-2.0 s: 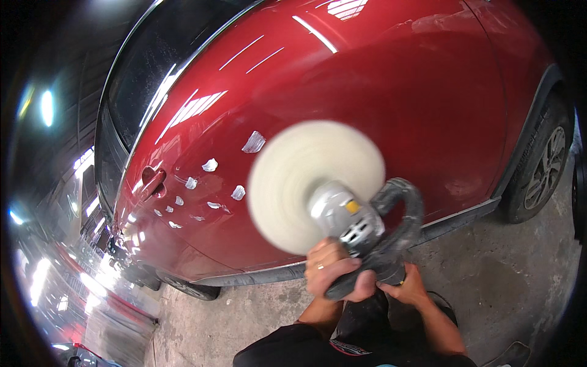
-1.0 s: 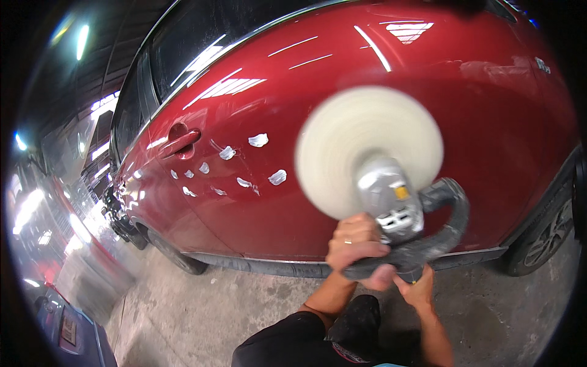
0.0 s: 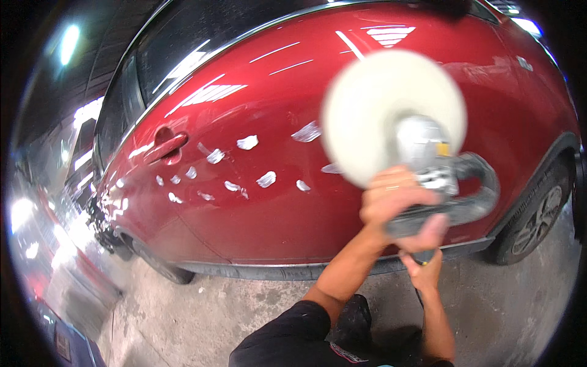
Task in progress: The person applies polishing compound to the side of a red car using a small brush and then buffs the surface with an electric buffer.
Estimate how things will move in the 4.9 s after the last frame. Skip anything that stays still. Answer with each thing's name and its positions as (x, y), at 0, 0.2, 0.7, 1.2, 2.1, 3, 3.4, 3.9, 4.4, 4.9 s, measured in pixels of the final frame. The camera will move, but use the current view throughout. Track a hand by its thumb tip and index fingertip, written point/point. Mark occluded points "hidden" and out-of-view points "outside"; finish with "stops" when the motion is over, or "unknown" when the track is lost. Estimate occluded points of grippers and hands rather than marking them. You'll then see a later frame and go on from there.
electric buffer with white pad: (426, 158) (356, 170) (503, 138) (506, 153) (486, 156) (368, 231) (418, 221) (490, 207) (338, 229) (389, 223)
left hand: (437, 215)/(432, 197) (368, 233)/(345, 214) (532, 182)/(530, 169) (532, 201)/(531, 191) (514, 197)/(511, 183) (396, 281)/(379, 269) (442, 266)/(435, 256) (501, 248)/(502, 241) (362, 281)/(350, 270) (406, 275)/(398, 260)
right hand: (403, 253)/(410, 242) (394, 262)/(402, 241) (457, 241)/(462, 238) (453, 246)/(456, 244) (443, 254)/(448, 248) (376, 299)/(385, 284) (398, 299)/(407, 289) (423, 277)/(427, 272) (362, 296)/(370, 278) (381, 292)/(392, 279)

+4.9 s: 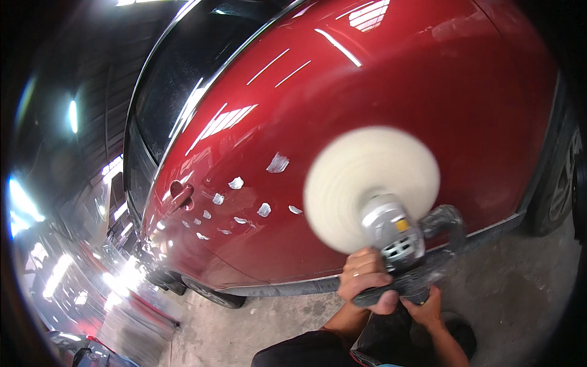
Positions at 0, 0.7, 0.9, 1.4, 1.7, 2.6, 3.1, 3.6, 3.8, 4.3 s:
electric buffer with white pad: (391, 229) (297, 204) (310, 193) (483, 93) (533, 104) (361, 192) (515, 102) (510, 149) (422, 213) (425, 221)
left hand: (395, 294)/(385, 277) (273, 280)/(268, 259) (282, 272)/(280, 251) (525, 156)/(519, 136) (569, 154)/(562, 145) (356, 271)/(342, 258) (556, 153)/(549, 145) (538, 212)/(531, 203) (428, 277)/(419, 269) (438, 280)/(427, 268)
right hand: (402, 298)/(414, 281) (382, 270)/(395, 248) (387, 270)/(404, 250) (465, 228)/(474, 224) (490, 218)/(492, 213) (414, 272)/(422, 246) (480, 230)/(484, 225) (460, 260)/(467, 249) (410, 292)/(422, 278) (421, 301)/(434, 285)

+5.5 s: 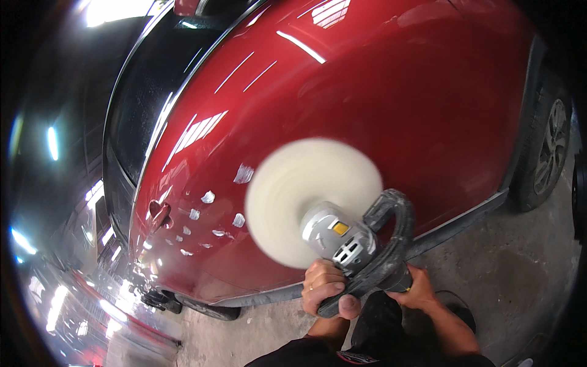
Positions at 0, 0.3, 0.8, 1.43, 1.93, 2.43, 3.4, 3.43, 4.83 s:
electric buffer with white pad: (336, 235) (447, 183) (459, 165) (302, 193) (470, 77) (455, 101) (476, 106) (483, 111) (352, 243)
left hand: (348, 295)/(338, 285) (467, 240)/(463, 230) (479, 225)/(477, 217) (288, 273)/(277, 253) (516, 126)/(508, 113) (493, 166)/(482, 149) (522, 160)/(517, 149) (525, 167)/(519, 157) (355, 303)/(351, 292)
right hand: (387, 293)/(394, 269) (427, 275)/(442, 259) (431, 253)/(437, 246) (386, 260)/(396, 237) (456, 214)/(462, 210) (436, 225)/(445, 218) (443, 233)/(449, 225) (444, 236)/(449, 227) (376, 307)/(380, 288)

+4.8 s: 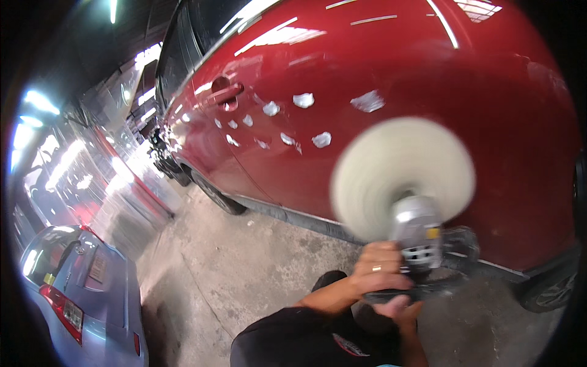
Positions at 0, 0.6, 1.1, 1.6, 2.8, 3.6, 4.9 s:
electric buffer with white pad: (415, 228) (421, 222) (393, 216) (503, 219) (520, 189) (458, 152) (332, 199)
left hand: (405, 296)/(406, 282) (395, 286)/(388, 273) (373, 272)/(367, 263) (479, 296)/(479, 286) (507, 284)/(508, 263) (440, 245)/(429, 222) (320, 251)/(306, 238)
right hand: (386, 292)/(400, 278) (377, 287)/(387, 283) (375, 285)/(387, 275) (420, 273)/(431, 267) (426, 253)/(436, 247) (410, 256)/(425, 250) (352, 271)/(363, 258)

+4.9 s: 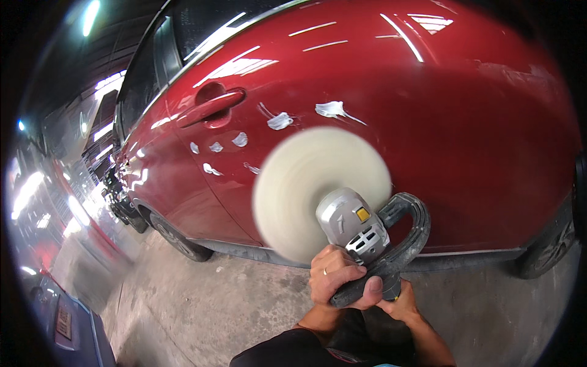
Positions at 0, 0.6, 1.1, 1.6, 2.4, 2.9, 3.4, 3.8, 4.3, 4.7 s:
electric buffer with white pad: (350, 222) (476, 220) (318, 229) (392, 232) (449, 214) (330, 215) (365, 230) (486, 200) (313, 166) (320, 186)
left hand: (380, 277)/(359, 267) (479, 284)/(475, 274) (325, 284)/(312, 270) (398, 289)/(391, 277) (455, 278)/(454, 268) (339, 273)/(327, 264) (371, 291)/(362, 278) (487, 266)/(484, 256) (303, 229)/(290, 215) (301, 248)/(291, 230)
right hand: (374, 297)/(381, 281) (414, 296)/(426, 284) (350, 290)/(358, 272) (383, 294)/(387, 287) (406, 287)/(415, 274) (363, 286)/(372, 268) (375, 295)/(388, 273) (423, 280)/(435, 269) (367, 256)/(379, 237) (353, 275)/(366, 259)

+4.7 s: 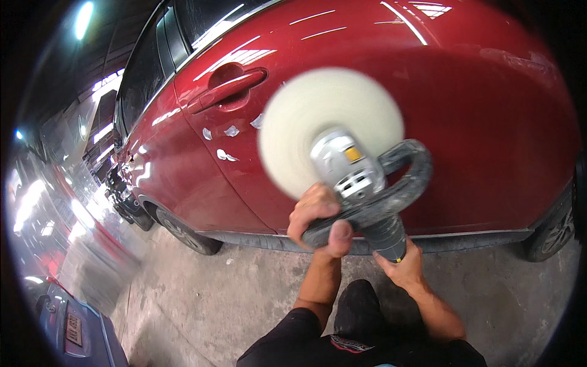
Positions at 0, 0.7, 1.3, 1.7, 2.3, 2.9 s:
electric buffer with white pad: (345, 165) (474, 172) (345, 202) (514, 198) (434, 192) (361, 203)
left hand: (340, 224)/(327, 207) (487, 232)/(487, 222) (368, 249)/(354, 241) (526, 243)/(526, 235) (452, 250)/(449, 238) (377, 255)/(364, 245)
right hand: (376, 255)/(387, 239) (423, 258)/(430, 252) (376, 276)/(381, 259) (445, 268)/(451, 260) (414, 273)/(425, 258) (382, 273)/(389, 256)

